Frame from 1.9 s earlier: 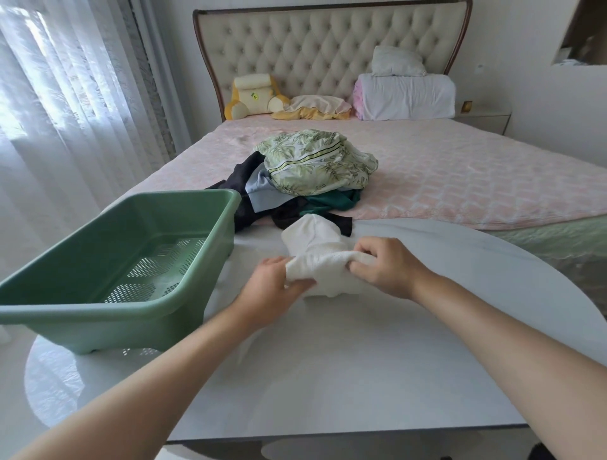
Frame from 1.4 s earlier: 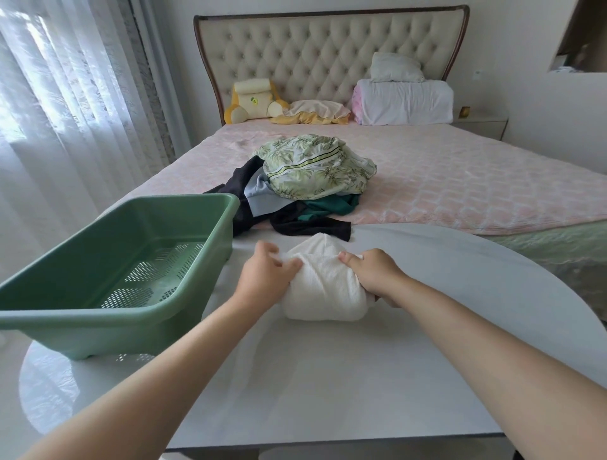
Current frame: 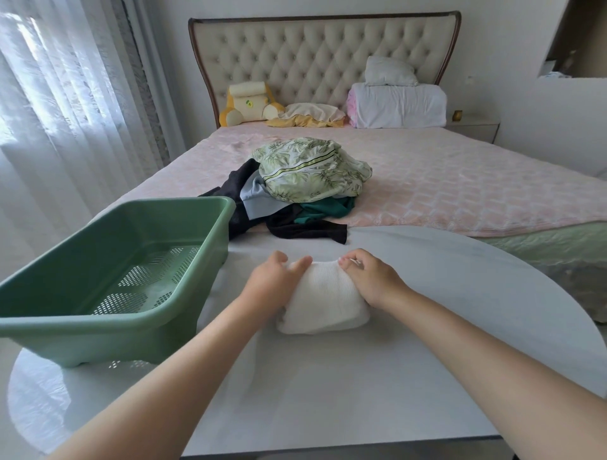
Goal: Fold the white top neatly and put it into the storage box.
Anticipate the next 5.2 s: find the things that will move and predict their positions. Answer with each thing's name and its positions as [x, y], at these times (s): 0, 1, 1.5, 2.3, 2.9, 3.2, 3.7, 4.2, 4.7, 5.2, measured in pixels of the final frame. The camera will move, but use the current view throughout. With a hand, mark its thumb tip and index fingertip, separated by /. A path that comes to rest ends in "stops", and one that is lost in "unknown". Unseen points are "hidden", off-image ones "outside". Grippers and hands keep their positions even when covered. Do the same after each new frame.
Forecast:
white top: [322, 299] [320, 304] [322, 303] [329, 299] [316, 288] [311, 288] [311, 279] [278, 229] [151, 216] [157, 258]
left hand: [307, 257]/[289, 262] [311, 274]/[321, 265] [316, 265]/[323, 252] [326, 334]/[326, 261] [296, 316]/[309, 255] [283, 303]/[302, 254] [289, 290]/[297, 253] [244, 241]/[266, 196] [144, 243]/[137, 189] [148, 290]/[157, 229]
right hand: [340, 257]/[341, 262] [333, 296]/[348, 264] [343, 287]/[350, 289] [355, 297]/[359, 283] [331, 309]/[317, 256] [321, 314]/[315, 260] [332, 290]/[313, 251] [300, 244]/[285, 203] [192, 217]/[152, 189] [172, 281]/[169, 238]

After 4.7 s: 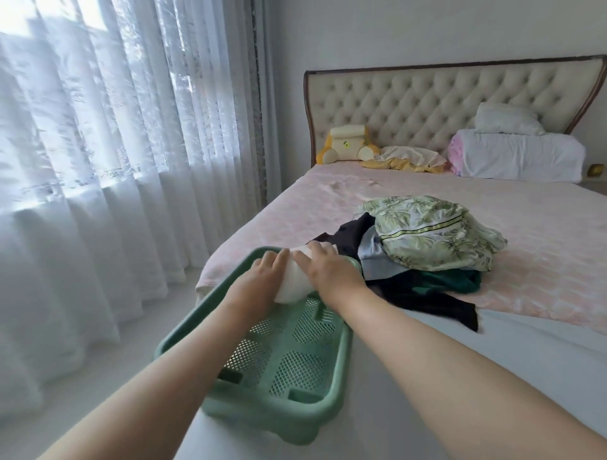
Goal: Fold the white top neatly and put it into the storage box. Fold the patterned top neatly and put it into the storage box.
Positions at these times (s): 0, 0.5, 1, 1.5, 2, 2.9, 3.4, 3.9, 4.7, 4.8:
white top: [294, 278] [285, 313] [274, 322] [238, 360] [236, 353] [244, 344] stops
green plastic storage basket: [270, 341] [270, 341] [275, 346] [282, 343] [285, 340] [268, 342] [237, 316] stops
green leaf-patterned top: [432, 232] [432, 232] [432, 232] [432, 232] [432, 232] [432, 232] [432, 232] [440, 228] [482, 384] [484, 412]
left hand: [280, 299]/[283, 247] [273, 343]/[284, 281] [231, 302]/[231, 271] [222, 291]/[229, 273] [221, 298]/[224, 289] [303, 249]/[300, 231] [408, 248]/[408, 232] [421, 239]/[422, 238] [482, 410]/[472, 427] [477, 394]/[474, 402]
right hand: [327, 281]/[296, 250] [294, 339]/[294, 291] [290, 350]/[272, 296] [277, 361]/[223, 328] [237, 336]/[247, 333] [326, 252]/[326, 250] [424, 258]/[420, 218] [436, 230]/[437, 230] outside/[520, 457] [519, 399]/[505, 399]

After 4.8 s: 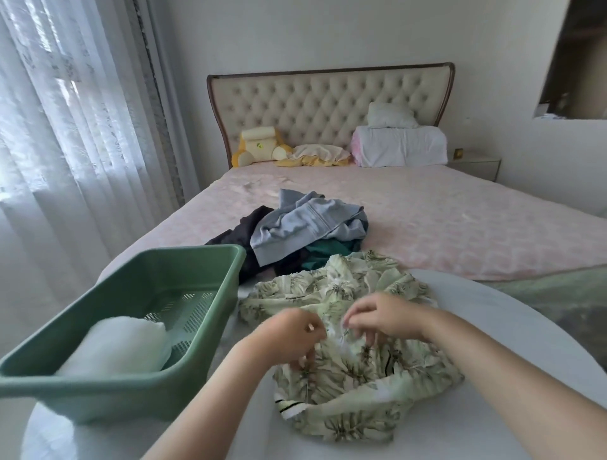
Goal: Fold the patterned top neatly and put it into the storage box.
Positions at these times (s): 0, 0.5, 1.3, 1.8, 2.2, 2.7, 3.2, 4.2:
green leaf-patterned top: [349, 348] [348, 351] [334, 349] [336, 363] [347, 348] [379, 327] [383, 354] [353, 314]
left hand: [323, 330]/[324, 338] [321, 317]/[329, 307] [269, 298]/[306, 301] [299, 341]/[324, 321] [271, 353]/[291, 345] [314, 369]/[338, 369] [341, 357]/[338, 343] [259, 280]/[279, 276]
right hand: [351, 325]/[344, 329] [357, 297]/[356, 289] [343, 328]/[343, 317] [337, 302]/[332, 314] [380, 337]/[391, 323] [341, 362]/[335, 324] [360, 318]/[371, 318] [398, 272]/[403, 264]

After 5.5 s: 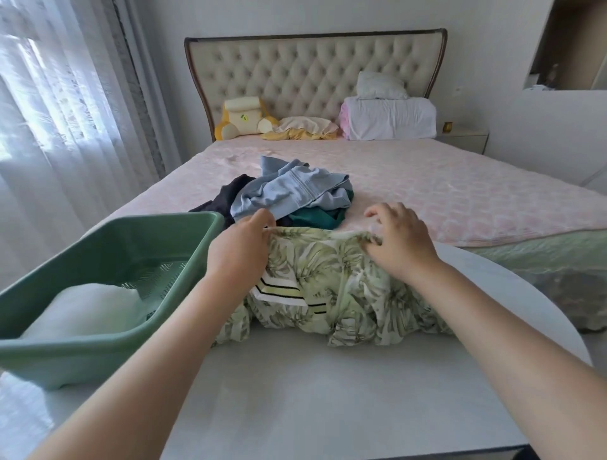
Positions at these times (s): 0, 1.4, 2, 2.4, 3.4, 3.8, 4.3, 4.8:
green leaf-patterned top: [327, 283] [334, 275] [322, 270] [333, 257] [318, 279] [323, 319] [337, 342] [331, 360]
left hand: [261, 230]/[268, 220] [287, 231]/[292, 236] [314, 216]/[310, 199] [248, 233]/[268, 218] [268, 221]/[280, 221] [292, 293]/[295, 303] [304, 320]/[298, 331] [285, 342]/[289, 302]
right hand: [368, 241]/[369, 225] [363, 250]/[365, 216] [349, 220]/[342, 221] [395, 200]/[407, 225] [335, 240]/[355, 196] [334, 323]/[333, 333] [335, 318]/[317, 301] [324, 287]/[295, 273]

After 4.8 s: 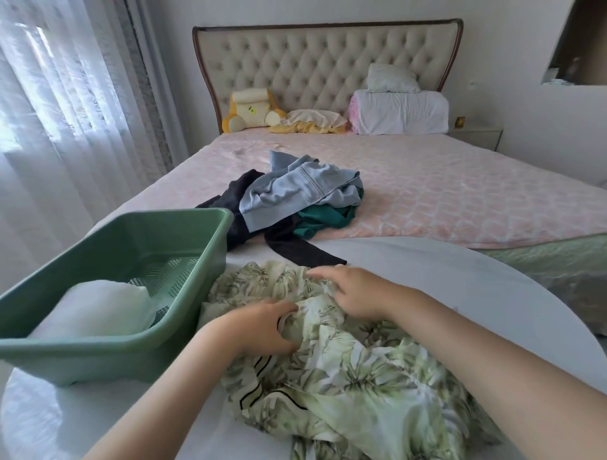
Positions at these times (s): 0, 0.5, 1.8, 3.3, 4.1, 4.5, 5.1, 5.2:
green leaf-patterned top: [341, 365] [391, 303] [361, 273] [369, 322] [401, 309] [407, 316] [367, 296] [360, 292]
left hand: [296, 345]/[299, 303] [271, 257]/[280, 250] [302, 257]/[311, 258] [293, 294]/[296, 260] [304, 269]/[297, 274] [313, 265]/[314, 272] [318, 308]/[315, 301] [333, 341]/[326, 326]
right hand: [335, 289]/[306, 274] [413, 274]/[447, 274] [359, 285]/[364, 280] [360, 276]/[394, 270] [369, 271]/[378, 253] [333, 298]/[340, 275] [366, 296]/[366, 279] [353, 283]/[372, 294]

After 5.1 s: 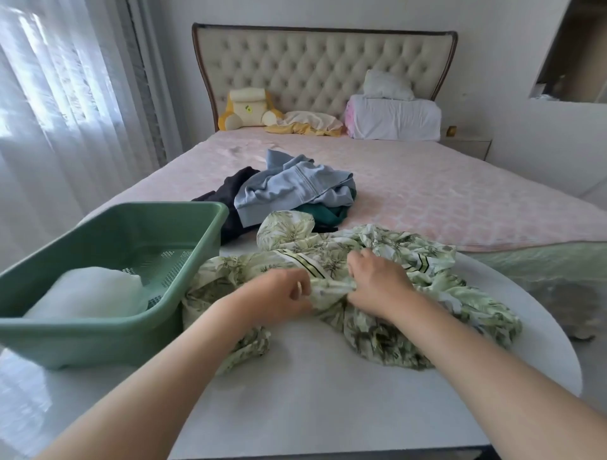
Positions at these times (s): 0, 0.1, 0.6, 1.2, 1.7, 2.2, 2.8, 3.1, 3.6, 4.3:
green leaf-patterned top: [356, 289] [349, 286] [347, 274] [352, 307] [347, 341] [349, 359] [328, 353] [319, 347] [316, 338] [331, 342]
left hand: [309, 299]/[306, 293] [322, 331]/[316, 317] [325, 294]/[331, 287] [297, 345]/[279, 348] [309, 380]/[314, 306] [323, 304]/[322, 278] [281, 267]/[278, 275] [271, 270]/[270, 280] [286, 264]/[299, 248] [339, 301]/[324, 264]
right hand: [355, 290]/[356, 273] [343, 277]/[360, 288] [348, 322]/[348, 299] [339, 364]/[346, 371] [340, 349]/[329, 280] [320, 295]/[317, 308] [334, 280]/[330, 273] [327, 272]/[333, 268] [317, 266]/[312, 244] [383, 259]/[381, 254]

